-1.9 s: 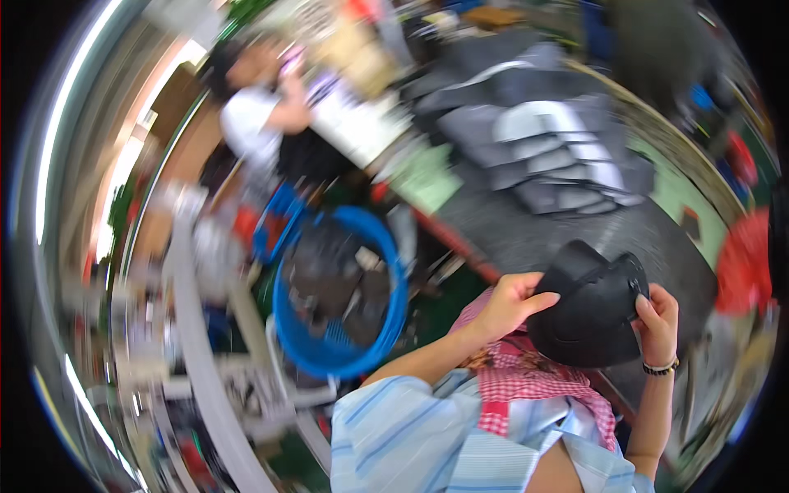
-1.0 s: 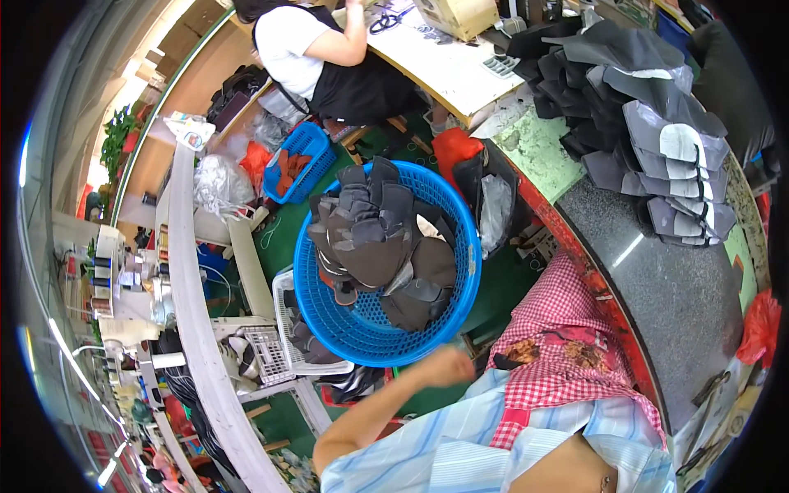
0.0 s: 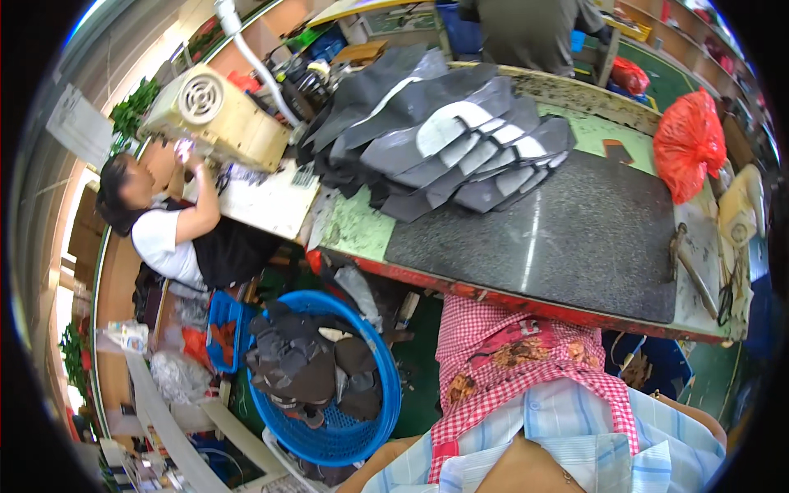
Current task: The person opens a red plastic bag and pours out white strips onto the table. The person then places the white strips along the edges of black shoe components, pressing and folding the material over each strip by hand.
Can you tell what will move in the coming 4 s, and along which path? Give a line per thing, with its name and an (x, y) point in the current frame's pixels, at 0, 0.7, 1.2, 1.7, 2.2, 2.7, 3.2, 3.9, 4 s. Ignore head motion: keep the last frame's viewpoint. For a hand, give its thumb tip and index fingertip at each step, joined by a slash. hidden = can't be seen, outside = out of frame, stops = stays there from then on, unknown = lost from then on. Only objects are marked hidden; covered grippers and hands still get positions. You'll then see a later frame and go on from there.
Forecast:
red plastic bag: (688, 144) (688, 144) (688, 144) (680, 138) (613, 185) (600, 186) (604, 190) stops
black shoe component with white patch: (446, 123) (450, 103) (540, 242) (533, 245) (538, 262) stops
left hand: (441, 425)/(448, 424) (437, 121)/(438, 96) (535, 280)/(548, 263) (551, 267)/(557, 240) (631, 164)/(630, 134) (620, 171)/(621, 150) (614, 171)/(612, 147) (628, 183)/(623, 158) (627, 181)/(622, 158)
right hand: (589, 393)/(585, 386) (604, 300)/(594, 289) (602, 264)/(591, 249) (692, 140)/(703, 129) (642, 158)/(642, 121) (637, 150)/(627, 150) (624, 164)/(629, 153) (643, 168)/(650, 143) (644, 169)/(650, 143)

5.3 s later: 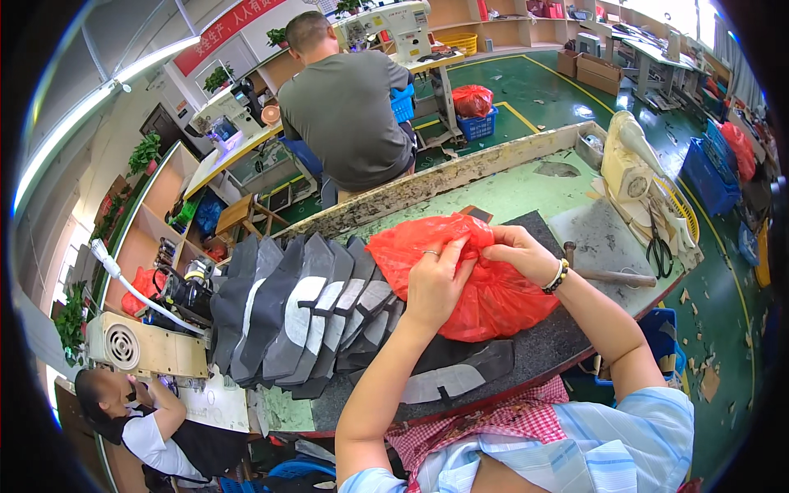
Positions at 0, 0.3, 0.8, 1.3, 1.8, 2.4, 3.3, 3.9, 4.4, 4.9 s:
red plastic bag: (469, 277) (464, 274) (496, 255) (584, 213) (582, 221) (577, 220) (678, 211) (657, 224) (655, 217) (651, 205)
bundle of white strips: hidden hidden hidden hidden hidden hidden hidden hidden (655, 228) (655, 211)
left hand: (466, 258)/(462, 235) (393, 239)/(386, 225) (409, 271)/(408, 265) (493, 230)/(483, 198) (510, 164)/(515, 163) (471, 153)/(465, 135) (618, 220)/(637, 196) (622, 230)/(627, 212) (571, 233)/(595, 203) (586, 226)/(587, 214)
right hand: (481, 254)/(469, 245) (496, 258)/(490, 224) (539, 217)/(530, 209) (656, 169)/(655, 152) (598, 259)/(597, 245) (586, 216)/(577, 207) (686, 195)/(705, 164) (597, 337)/(588, 330) (653, 253)/(658, 253) (646, 235)/(643, 209)

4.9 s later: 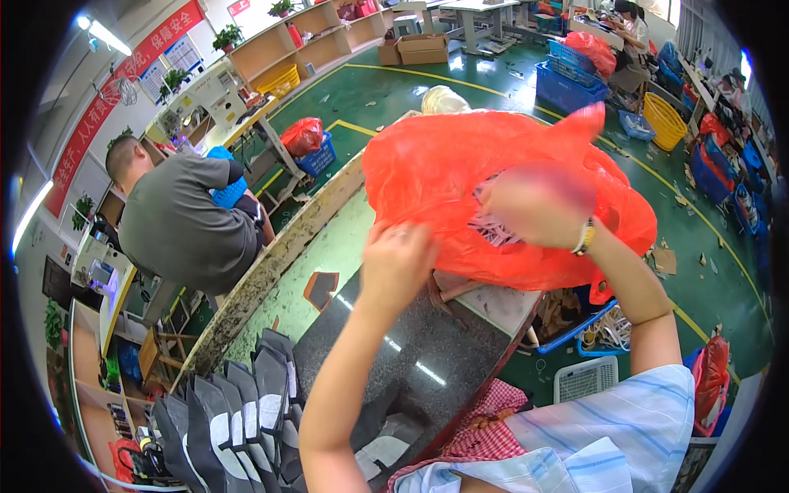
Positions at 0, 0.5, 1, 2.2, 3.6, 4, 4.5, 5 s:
red plastic bag: (493, 197) (501, 214) (507, 212) stops
bundle of white strips: (497, 212) (494, 203) (331, 286) (352, 283) stops
large stack of black shoe components: (232, 425) (232, 425) (232, 425) (256, 426) (276, 383) stops
small stack of black shoe components: hidden hidden hidden (195, 489) (205, 453) (111, 378) (207, 378) (207, 378)
white strip: hidden hidden (423, 355) (423, 355) (423, 355) (423, 355) (433, 386) (409, 441)
black shoe component with white patch: hidden hidden hidden (248, 434) (258, 397) stops
left hand: (429, 250)/(424, 236) (462, 259)/(444, 195) (397, 321)/(388, 290) (239, 474)/(207, 473) (205, 469)/(201, 477) (165, 445)/(138, 437) (382, 471)/(373, 450) (419, 467)/(388, 441)
right hand: (509, 218)/(492, 193) (496, 180)/(470, 160) (285, 254)/(310, 237) (208, 357)/(214, 353) (335, 297)/(329, 291) (370, 314)/(363, 301) (422, 373)/(410, 365) (402, 434)/(391, 429)

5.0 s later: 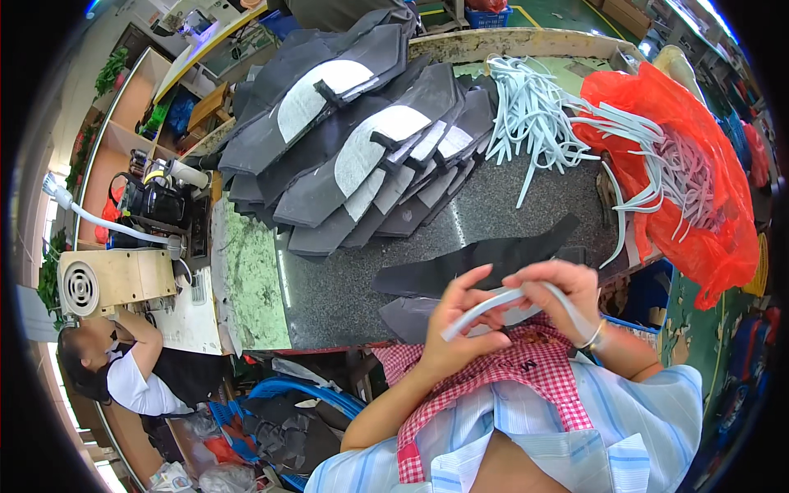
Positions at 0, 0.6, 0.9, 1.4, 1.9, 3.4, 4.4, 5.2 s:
black shoe component with white patch: (475, 281) (479, 290) (481, 287) (479, 288) (480, 289) (465, 307) (475, 325) (473, 318)
white strip: (512, 295) (492, 303) (488, 297) (487, 298) (486, 297) (436, 302) hidden hidden
left hand: (500, 332)/(487, 281) (424, 310)/(423, 311) (431, 311)/(424, 312) (492, 329)/(493, 313) (485, 324)/(500, 292) (442, 332)/(449, 308) (395, 299)/(383, 294) (472, 348)/(480, 329)
right hand: (535, 277)/(521, 266) (510, 300)/(513, 289) (504, 296)/(512, 287) (548, 282)/(549, 274) (546, 276)/(559, 252) (511, 331)/(488, 306) (451, 352)/(436, 321) (513, 341)/(497, 322)

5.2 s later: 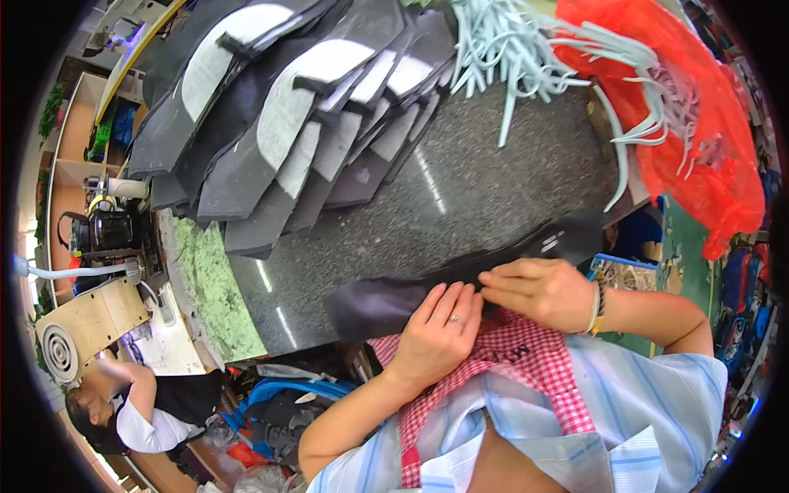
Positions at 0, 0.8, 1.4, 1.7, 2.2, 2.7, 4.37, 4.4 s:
black shoe component with white patch: (462, 281) (221, 323) stops
black shoe component with white patch: (302, 96) (308, 90) (455, 240) (452, 245) (454, 247) stops
white strip: hidden hidden (609, 78) (527, 267) (462, 276) (482, 287) (461, 263) (461, 262)
left hand: (469, 321)/(474, 298) (326, 158)/(276, 114) (467, 297)/(471, 266) (480, 306)/(481, 274) (406, 305)/(401, 304) (405, 308)/(400, 307) (410, 293)/(401, 299) (412, 294)/(401, 301)
right hand: (515, 308)/(494, 289) (550, 17)/(554, 32) (602, 80)/(575, 70) (558, 225)/(535, 240) (494, 264)/(493, 252) (516, 274)/(516, 268) (497, 250)/(500, 243) (496, 250)/(499, 243)

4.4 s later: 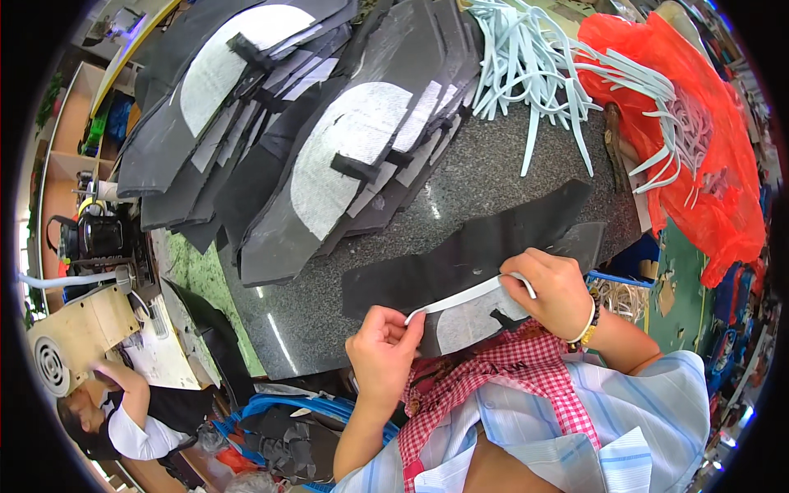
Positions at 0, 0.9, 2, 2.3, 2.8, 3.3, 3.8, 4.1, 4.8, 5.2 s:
black shoe component with white patch: (472, 274) (464, 277) (470, 309) (467, 300) (470, 301) (470, 301) (469, 309) (470, 311) (479, 310) (474, 299)
white strip: (473, 291) (467, 291) (424, 327) (414, 307) (398, 302) (413, 297) hidden hidden hidden hidden
left hand: (421, 321)/(410, 328) (492, 323)/(496, 284) (512, 308)/(517, 281) (507, 330)/(503, 306) (441, 340)/(446, 321) (440, 342)/(413, 305) (443, 349)/(416, 311) (375, 297)/(358, 315) (409, 332)/(391, 301) (465, 345)/(465, 319)
right hand: (510, 280)/(514, 273) (545, 255)/(557, 218) (581, 263)/(553, 246) (525, 334)/(505, 282) (506, 323)/(480, 299) (460, 312)/(440, 291) (462, 343)/(437, 319) (457, 347)/(435, 321) (470, 345)/(437, 316) (512, 337)/(490, 317)

